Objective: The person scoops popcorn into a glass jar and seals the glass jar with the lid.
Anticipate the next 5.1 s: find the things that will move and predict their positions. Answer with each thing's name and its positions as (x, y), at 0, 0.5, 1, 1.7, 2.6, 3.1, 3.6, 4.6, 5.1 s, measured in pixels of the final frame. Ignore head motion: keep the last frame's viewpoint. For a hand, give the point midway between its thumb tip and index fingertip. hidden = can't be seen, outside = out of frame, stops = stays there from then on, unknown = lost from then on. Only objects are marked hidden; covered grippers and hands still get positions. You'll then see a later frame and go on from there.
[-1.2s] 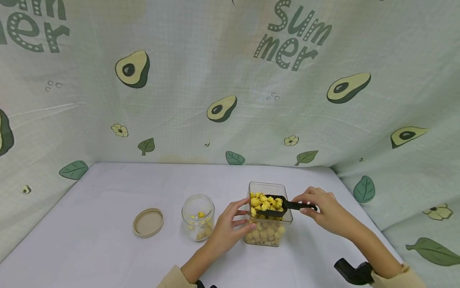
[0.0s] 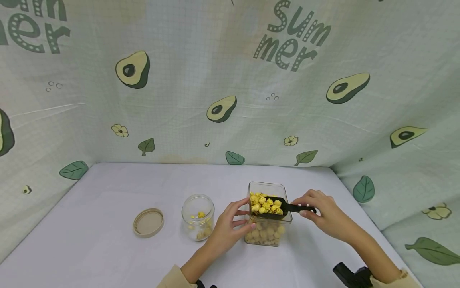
black plastic scoop: (283, 206) (283, 207) (280, 205) (282, 204) (286, 198) (285, 196) (278, 193) (254, 192) (241, 193)
left hand: (255, 213) (255, 213) (255, 213) (255, 213) (256, 215) (247, 215) (213, 213) (185, 213) (188, 216)
right hand: (298, 212) (296, 212) (294, 211) (297, 209) (302, 204) (301, 202) (294, 200) (269, 197) (255, 197)

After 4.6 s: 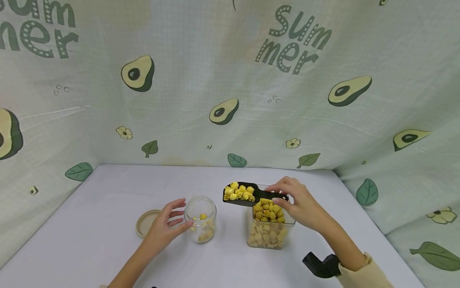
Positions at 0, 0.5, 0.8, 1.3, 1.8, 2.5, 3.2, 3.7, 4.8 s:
black plastic scoop: (256, 194) (242, 194) (238, 195) (230, 196) (226, 196) (217, 197) (216, 195) (225, 186) (265, 185)
right hand: (270, 199) (256, 199) (252, 199) (244, 199) (238, 197) (233, 193) (233, 193) (246, 187) (285, 190)

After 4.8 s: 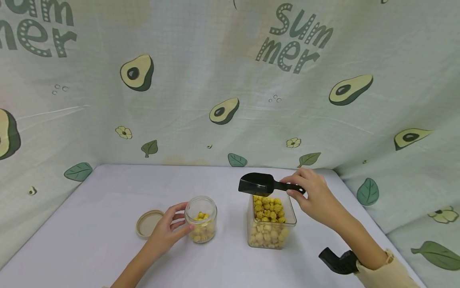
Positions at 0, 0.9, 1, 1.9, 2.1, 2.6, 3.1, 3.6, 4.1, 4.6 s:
black plastic scoop: (266, 185) (287, 188) (287, 189) (297, 190) (298, 190) (291, 191) (287, 197) (283, 202) (280, 207) (279, 208)
left hand: (191, 218) (221, 210) (230, 212) (257, 215) stops
right hand: (286, 190) (309, 197) (310, 198) (320, 198) (321, 196) (316, 192) (291, 193) (282, 195) (289, 198) (294, 203)

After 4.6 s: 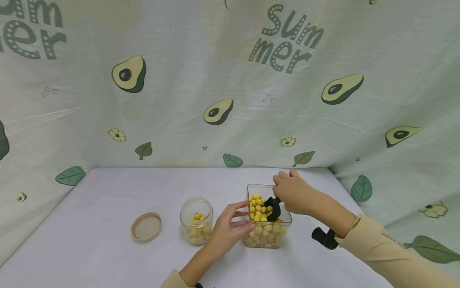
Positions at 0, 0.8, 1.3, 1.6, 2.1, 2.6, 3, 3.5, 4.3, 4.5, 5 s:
right hand: (288, 202) (284, 204) (281, 207) (279, 207) (279, 209) (280, 208) (284, 206) (282, 208) (286, 208) (288, 207) (294, 208)

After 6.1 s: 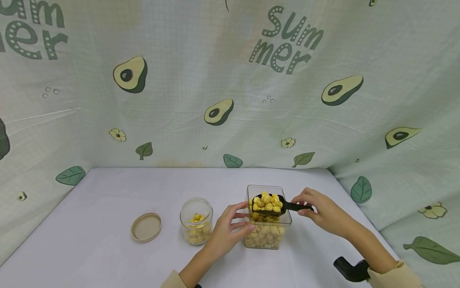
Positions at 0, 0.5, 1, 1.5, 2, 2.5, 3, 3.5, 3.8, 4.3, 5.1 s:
black plastic scoop: (284, 205) (284, 201) (283, 199) (280, 197) (271, 195) (259, 195) (251, 195) (239, 198) (233, 198) (226, 197) (224, 196)
left hand: (253, 216) (252, 215) (236, 213) (192, 206) (180, 212) (183, 219) stops
right hand: (298, 211) (298, 208) (298, 206) (295, 204) (284, 202) (273, 201) (265, 202) (251, 203) (245, 203) (238, 200) (237, 197)

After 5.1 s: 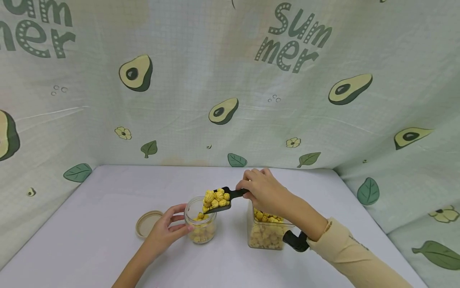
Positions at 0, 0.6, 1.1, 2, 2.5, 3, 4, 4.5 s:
black plastic scoop: (229, 196) (222, 197) (220, 198) (223, 197) (230, 190) (237, 188) (262, 185) (272, 187)
left hand: (190, 219) (189, 219) (190, 220) (190, 220) (190, 220) (190, 220) (190, 220) (199, 214)
right hand: (242, 196) (239, 194) (239, 193) (243, 193) (252, 191) (259, 191) (284, 191) (293, 193)

